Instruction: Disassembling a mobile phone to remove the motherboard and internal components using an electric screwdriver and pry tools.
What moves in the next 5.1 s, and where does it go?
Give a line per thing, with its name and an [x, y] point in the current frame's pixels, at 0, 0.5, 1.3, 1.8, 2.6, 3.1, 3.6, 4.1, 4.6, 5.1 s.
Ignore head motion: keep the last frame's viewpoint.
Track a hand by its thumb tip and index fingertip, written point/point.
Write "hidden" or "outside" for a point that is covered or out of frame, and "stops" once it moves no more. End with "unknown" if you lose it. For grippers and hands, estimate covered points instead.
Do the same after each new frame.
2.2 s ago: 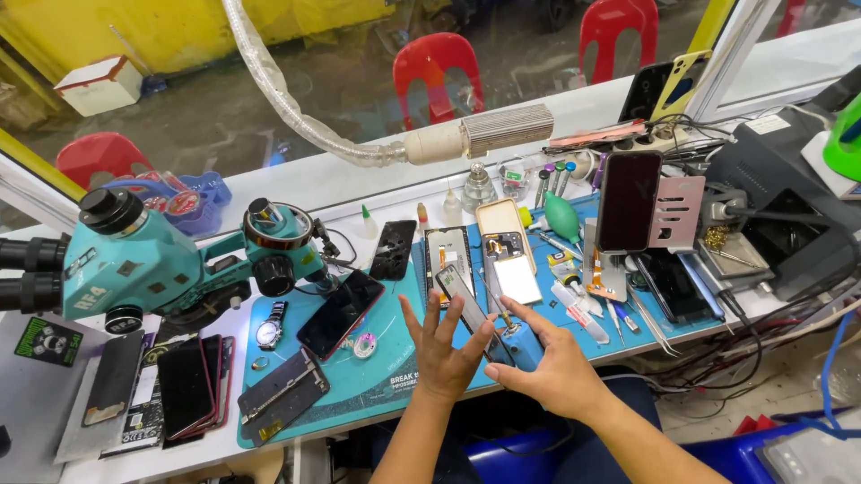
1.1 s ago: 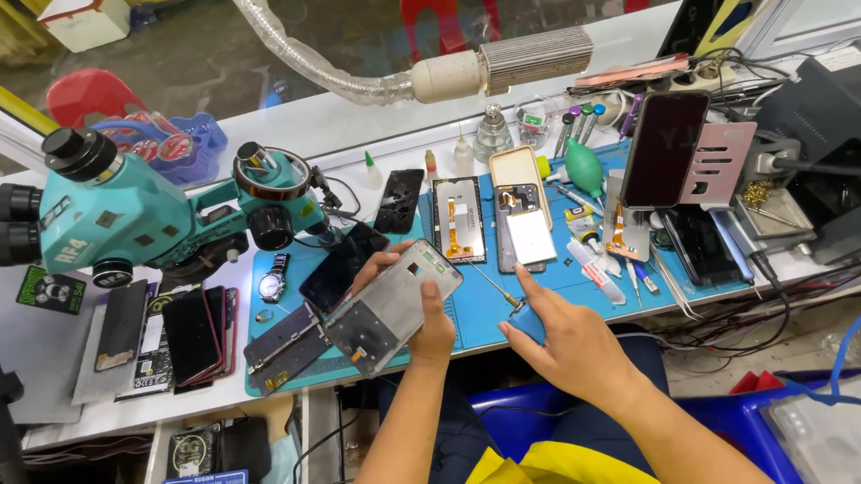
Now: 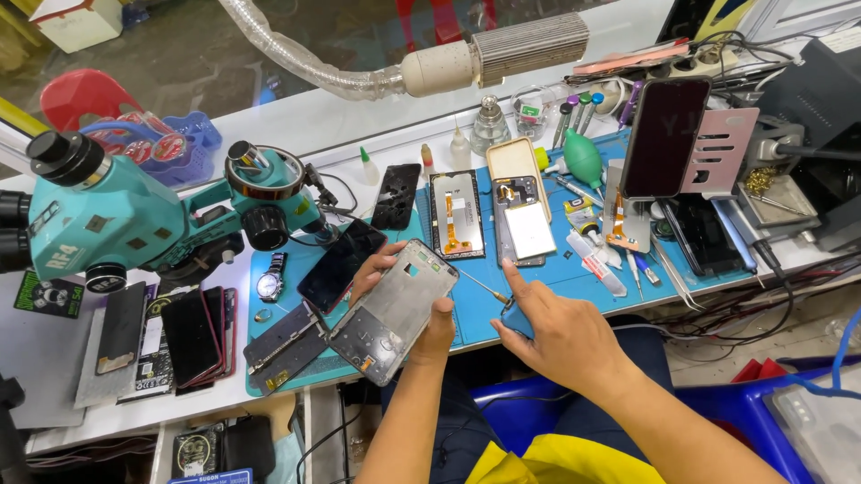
gray phone midframe: [393, 312] [392, 314] [409, 320] [423, 320] [403, 319] [406, 320] [408, 319] [402, 312] [387, 307] [384, 306]
left hand: [452, 309]/[385, 270] [459, 313]/[391, 272] [463, 324]/[393, 278] [479, 313]/[405, 271] [467, 332]/[392, 279] [474, 331]/[395, 279] [474, 338]/[395, 285] [479, 324]/[399, 272] [446, 322]/[371, 253] [422, 325]/[362, 254]

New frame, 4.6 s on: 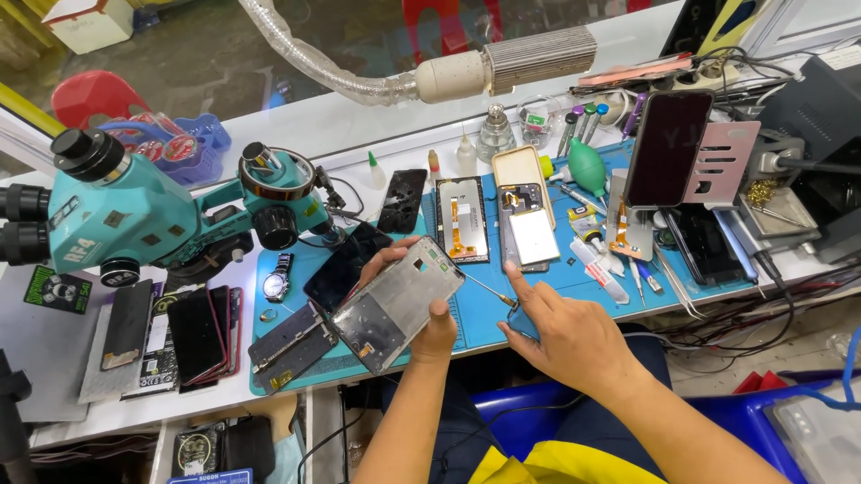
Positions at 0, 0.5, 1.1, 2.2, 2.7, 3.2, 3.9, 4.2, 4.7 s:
gray phone midframe: [397, 305] [393, 305] [390, 287] [429, 275] [427, 272] [450, 282] [465, 297] [458, 294] [461, 305]
blue electric rotary tool: [522, 320] [525, 315] [530, 312] [521, 313] [530, 321] [521, 309] [530, 290] [526, 306] [533, 289]
left hand: [454, 321]/[381, 252] [431, 323]/[372, 253] [364, 306]/[373, 232] [385, 274]/[441, 224] [385, 274]/[436, 222] [432, 265]/[461, 229] [421, 277]/[489, 248] [415, 277]/[479, 246] [408, 278]/[498, 266]
right hand: [508, 329]/[504, 266] [508, 321]/[508, 259] [513, 319]/[513, 257] [507, 318]/[504, 259] [513, 331]/[516, 268] [501, 318]/[508, 260] [509, 299]/[523, 239] [505, 312]/[514, 254] [516, 294]/[527, 239]

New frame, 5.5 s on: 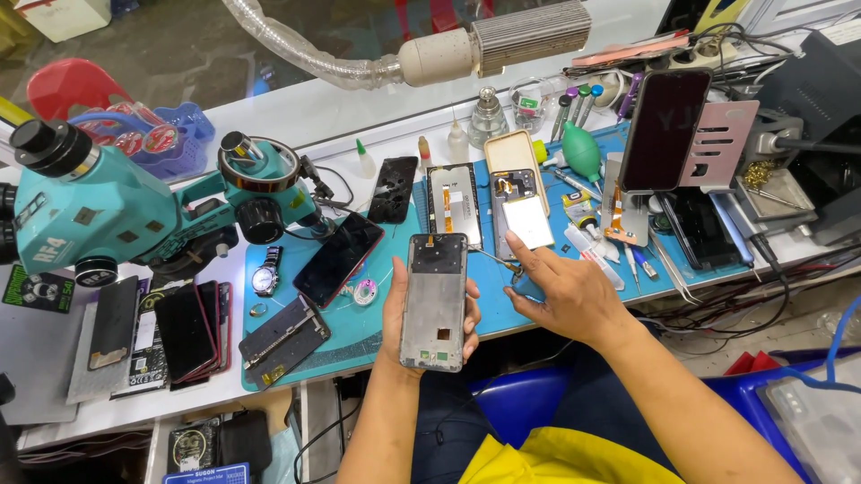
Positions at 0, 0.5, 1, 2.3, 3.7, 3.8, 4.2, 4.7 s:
gray phone midframe: [435, 301] [435, 277] [459, 261] [438, 256] [414, 274] [420, 278] [434, 285] [446, 293]
blue electric rotary tool: [527, 284] [536, 281] [515, 301] [543, 309] [544, 296] stops
left hand: [395, 263]/[478, 292] [400, 269]/[465, 246] [510, 285]/[483, 237] [472, 253]/[449, 248] [440, 291]/[377, 210] [448, 295]/[388, 213] [475, 303]/[425, 224] [490, 310]/[449, 250]
right hand: [513, 289]/[503, 237] [500, 315]/[519, 240] [482, 328]/[513, 243] [503, 341]/[515, 259] [524, 299]/[527, 239] [523, 298]/[525, 241] [524, 297]/[526, 236] [524, 300]/[532, 234]

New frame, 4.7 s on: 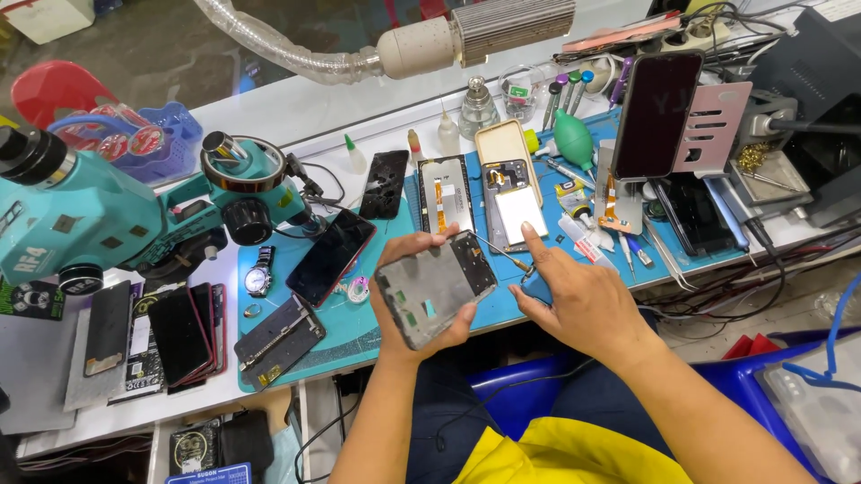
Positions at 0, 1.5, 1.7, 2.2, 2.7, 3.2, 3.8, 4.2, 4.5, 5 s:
gray phone midframe: [436, 289] [493, 310] [440, 289] [425, 254] [451, 270] [452, 279] [509, 280] stops
blue electric rotary tool: [537, 285] [542, 282] [540, 285] [543, 286] [535, 278] [551, 243] [563, 277] [323, 346] [108, 418] [158, 357]
left hand: [481, 305]/[437, 245] [514, 301]/[510, 287] [494, 309]/[455, 256] [443, 268]/[416, 200] [455, 268]/[454, 209] [473, 272]/[479, 269] [495, 256]/[509, 233] [362, 321]/[367, 326] [138, 407]/[93, 392] [177, 350]/[171, 349]
right hand: [517, 293]/[523, 226] [517, 293]/[526, 226] [520, 295]/[524, 228] [528, 288]/[518, 228] [523, 284]/[507, 218] [518, 258]/[546, 183] [593, 247]/[591, 200] [477, 371]/[481, 361] [517, 325]/[500, 294] [514, 296]/[497, 276]

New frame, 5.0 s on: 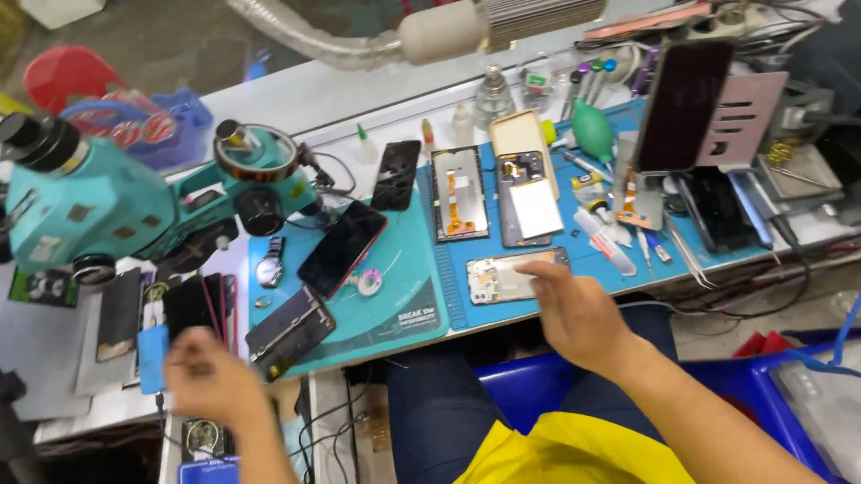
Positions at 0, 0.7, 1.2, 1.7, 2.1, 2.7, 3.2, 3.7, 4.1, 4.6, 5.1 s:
small white wipe: [619, 234] [628, 236] [628, 235] [632, 236] [635, 213] [718, 210] [713, 220] [653, 230] [644, 222] [667, 229] [685, 233]
small translucent squeeze bottle: [463, 125] [463, 125] [463, 125] [463, 125] [463, 125] [466, 116] [478, 114] [555, 238] [551, 235] [575, 231] [594, 233]
left hand: [199, 333]/[193, 332] [454, 271]/[471, 256] [585, 269]/[592, 250] [627, 224]/[629, 215] [614, 228]/[626, 201] [483, 123]/[450, 103] [493, 111]/[477, 92] [570, 254]/[563, 211] [559, 244]/[554, 215] [580, 240]/[581, 213] [594, 240]/[598, 215]
right hand: [536, 290]/[520, 270] [637, 248]/[635, 250] [646, 238]/[640, 240] [647, 213]/[643, 216] [626, 208]/[632, 200] [707, 205]/[709, 206] [698, 208]/[699, 208] [644, 225]/[642, 224] [632, 216]/[627, 217] [651, 221]/[644, 221] [667, 221]/[662, 221]

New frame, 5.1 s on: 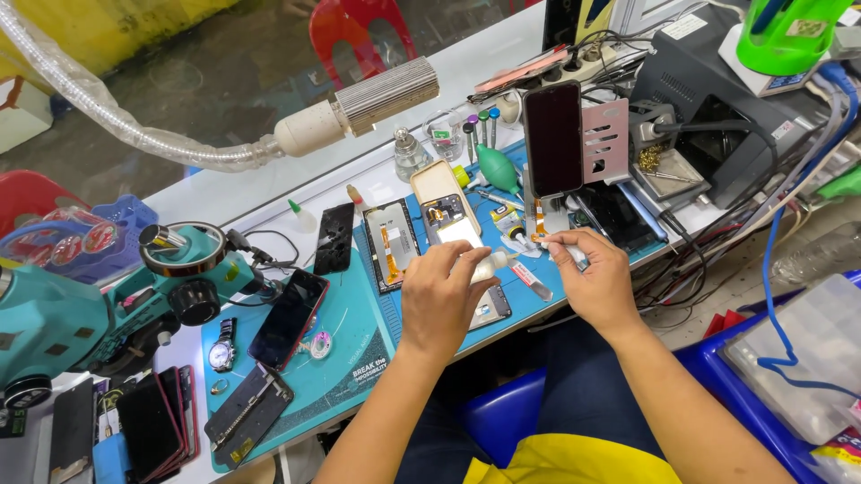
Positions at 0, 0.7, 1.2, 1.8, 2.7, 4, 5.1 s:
gray phone midframe: [478, 311] [478, 311] [478, 311] [478, 311] [461, 313] [480, 280] [398, 291]
small white wipe: [566, 250] [568, 264] [635, 264] [624, 270] [577, 297] [510, 278] [523, 263]
small translucent squeeze bottle: [484, 268] [507, 279] [401, 182] [385, 171] [385, 180] stops
left hand: [490, 272]/[485, 250] [526, 289]/[516, 257] [415, 181]/[402, 168] [395, 174]/[359, 158] [451, 341]/[450, 275] [445, 306]/[393, 284] [365, 281]/[394, 249]
right hand: [550, 243]/[547, 243] [555, 257]/[551, 259] [625, 257]/[619, 251] [611, 263]/[608, 258] [569, 291]/[559, 291] [501, 290]/[495, 265] [516, 255]/[516, 247]

